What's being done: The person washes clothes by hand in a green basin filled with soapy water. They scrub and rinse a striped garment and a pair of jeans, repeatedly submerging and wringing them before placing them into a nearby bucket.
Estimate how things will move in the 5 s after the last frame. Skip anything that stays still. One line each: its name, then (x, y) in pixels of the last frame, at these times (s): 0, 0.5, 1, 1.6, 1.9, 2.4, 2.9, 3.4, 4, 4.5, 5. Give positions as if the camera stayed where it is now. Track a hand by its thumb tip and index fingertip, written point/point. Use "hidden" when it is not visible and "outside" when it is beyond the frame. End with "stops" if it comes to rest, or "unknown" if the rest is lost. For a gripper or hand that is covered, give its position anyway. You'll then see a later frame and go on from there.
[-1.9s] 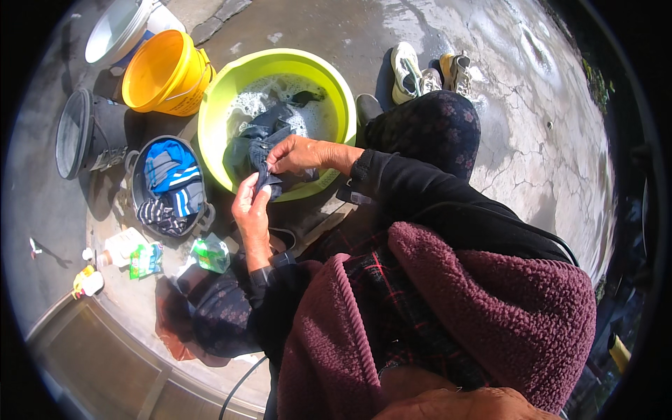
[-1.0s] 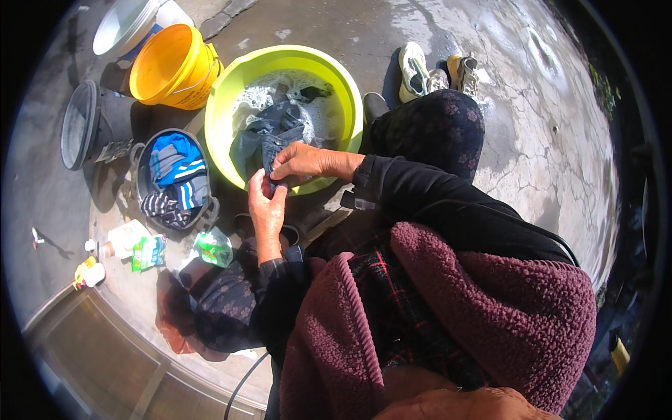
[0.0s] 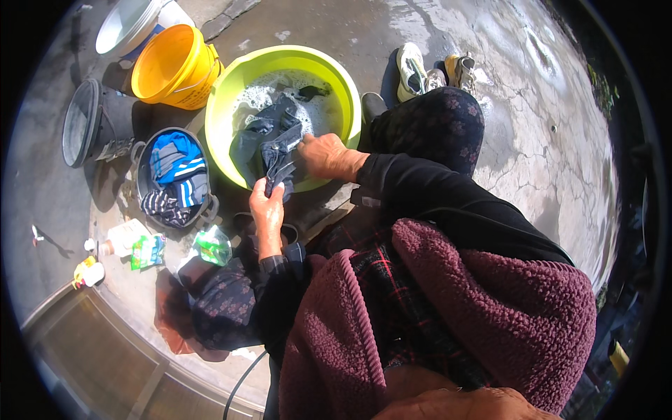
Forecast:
dark blue-grey jeans: (275, 142) (265, 153) (261, 145) (263, 145) (263, 145) (263, 141) stops
left hand: (281, 183)/(276, 178) (291, 200)/(281, 191) (293, 196)/(287, 187) (283, 190)/(276, 186) (285, 187)/(275, 183) (288, 184)/(280, 179) (286, 174)/(290, 179) (268, 170)/(266, 167) (288, 185)/(281, 181) (284, 185)/(278, 182) (282, 188)/(279, 186)
right hand: (310, 162)/(310, 155) (288, 153)/(283, 145) (286, 172)/(281, 173) (289, 185)/(288, 182) (285, 191)/(286, 181) (287, 178)/(288, 171) (297, 188)/(293, 183) (292, 178)/(290, 173) (290, 179)/(293, 172) (288, 175)/(289, 170) (290, 172)/(292, 168)

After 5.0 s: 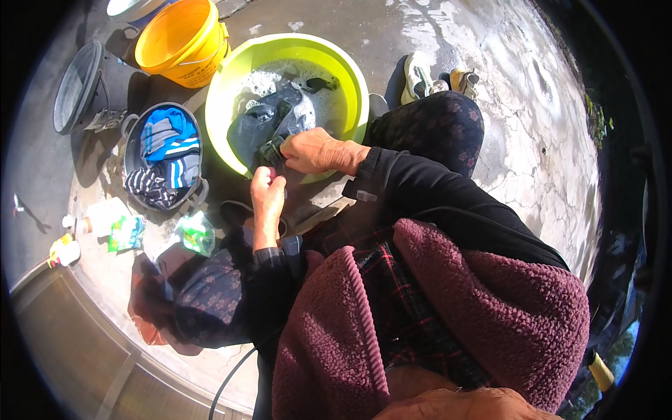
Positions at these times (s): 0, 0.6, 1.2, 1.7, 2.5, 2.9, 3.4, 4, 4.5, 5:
dark blue-grey jeans: (269, 124) (270, 126) (270, 125) (274, 124) (274, 130) (271, 132) (265, 141) (265, 140) (279, 132) (280, 132)
left hand: (280, 178)/(276, 175) (279, 179)/(276, 174) (290, 181)/(274, 166) (286, 179)/(275, 165) (282, 178)/(266, 161) (285, 179)/(272, 161) (290, 193)/(280, 179) (292, 189)/(283, 173) (288, 167)/(280, 155) (291, 163)/(291, 160)
right hand: (291, 162)/(293, 158) (290, 172)/(281, 170) (292, 174)/(281, 174) (302, 172)/(292, 169) (313, 164)/(309, 147) (303, 138)/(299, 135) (281, 146)/(272, 129) (285, 146)/(279, 137) (292, 115)/(277, 111) (299, 111)/(285, 108)

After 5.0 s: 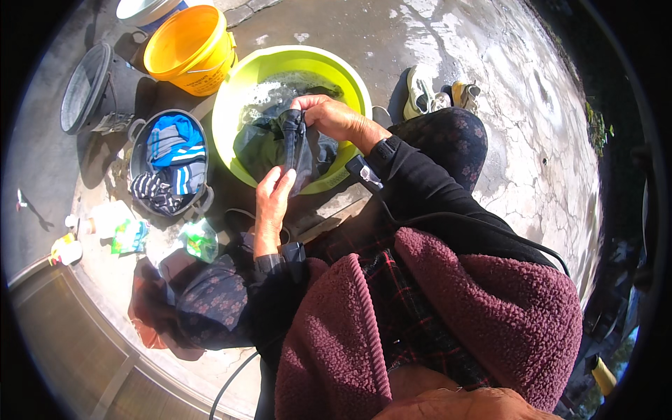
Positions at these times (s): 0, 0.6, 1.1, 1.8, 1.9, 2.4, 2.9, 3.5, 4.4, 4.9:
dark blue-grey jeans: (286, 143) (285, 146) (284, 147) (283, 146) (278, 149) (281, 132) (280, 134) (278, 132) (278, 145) (271, 144)
left hand: (296, 173)/(296, 171) (288, 173)/(284, 171) (284, 173)/(282, 170) (281, 174)/(281, 169) (282, 174)/(281, 169) (284, 179)/(284, 167) (288, 178)/(283, 164) (291, 171)/(283, 166) (297, 181)/(293, 182) (290, 182)/(290, 181)
right hand: (304, 123)/(291, 119) (305, 127)/(290, 123) (302, 130)/(288, 119) (299, 122)/(295, 115) (289, 140)/(286, 134) (291, 171)/(290, 167) (291, 179)/(290, 171) (293, 162)/(297, 158) (297, 141)/(290, 129) (285, 157)/(283, 154)

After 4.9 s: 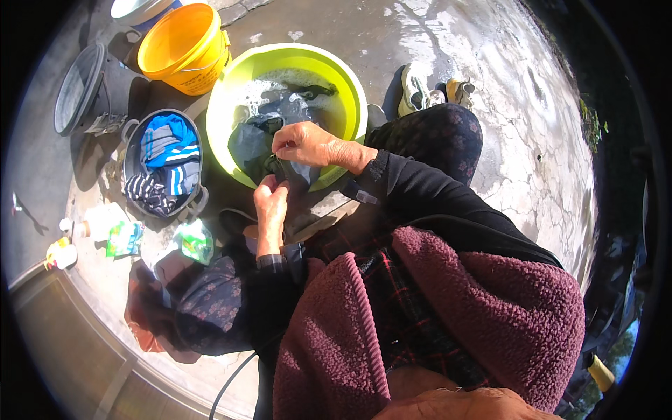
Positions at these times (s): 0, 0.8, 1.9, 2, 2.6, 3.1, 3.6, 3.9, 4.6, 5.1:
dark blue-grey jeans: (267, 143) (270, 143) (279, 143) (278, 142) (277, 146) (275, 145) (278, 146) (285, 147) (283, 152) (282, 152)
left hand: (286, 181)/(285, 180) (291, 181)/(285, 185) (266, 160)/(266, 144) (268, 161)/(271, 151) (253, 140)/(251, 134) (254, 134)/(250, 132) (268, 142)/(269, 137) (284, 149)/(277, 140) (276, 149)/(273, 143) (277, 152)/(274, 144)
right hand: (281, 156)/(279, 152) (293, 157)/(293, 151) (288, 147)/(282, 143) (290, 147)/(285, 142) (283, 130)/(277, 120) (285, 138)/(280, 130) (283, 140)/(275, 128) (282, 142)/(276, 134) (279, 146)/(275, 137) (283, 146)/(277, 141)

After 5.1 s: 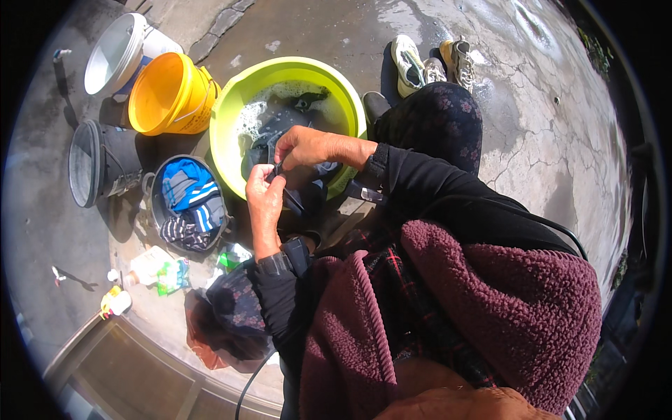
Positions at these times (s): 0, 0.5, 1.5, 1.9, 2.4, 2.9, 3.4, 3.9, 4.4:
dark blue-grey jeans: (288, 173) (286, 170) (278, 156) (279, 152) (281, 147) (279, 148) (278, 160) (277, 153) (273, 151)
left hand: (283, 175)/(278, 168) (288, 175)/(281, 165) (289, 176)/(282, 170) (292, 178)/(284, 169) (292, 178)/(282, 158) (276, 172)/(272, 160) (262, 174)/(258, 167) (272, 173)/(265, 164) (269, 176)/(263, 166)
right hand: (286, 169)/(281, 164) (289, 164)/(282, 159) (288, 168)/(285, 164) (292, 171)/(291, 173) (288, 167)/(286, 168) (285, 164)/(283, 164) (285, 155)/(280, 149) (286, 167)/(278, 164) (277, 166)/(275, 170)

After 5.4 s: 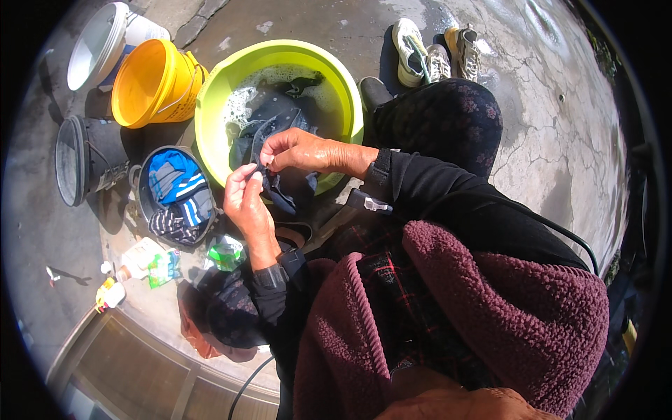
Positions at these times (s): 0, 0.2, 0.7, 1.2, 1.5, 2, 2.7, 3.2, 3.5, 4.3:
left hand: (257, 175)/(250, 164) (257, 175)/(250, 165) (263, 176)/(257, 168) (259, 177)/(255, 172) (262, 179)/(258, 171) (270, 178)/(267, 172) (270, 180)/(272, 176) (275, 178)/(275, 174) (274, 179)/(270, 174) (278, 197)/(275, 191)
right hand: (273, 170)/(266, 167) (273, 170)/(265, 168) (268, 168)/(267, 166) (278, 175)/(269, 167) (275, 176)/(267, 169) (275, 175)/(267, 167) (279, 176)/(275, 168) (278, 172)/(279, 171) (281, 176)/(271, 163) (290, 185)/(276, 172)

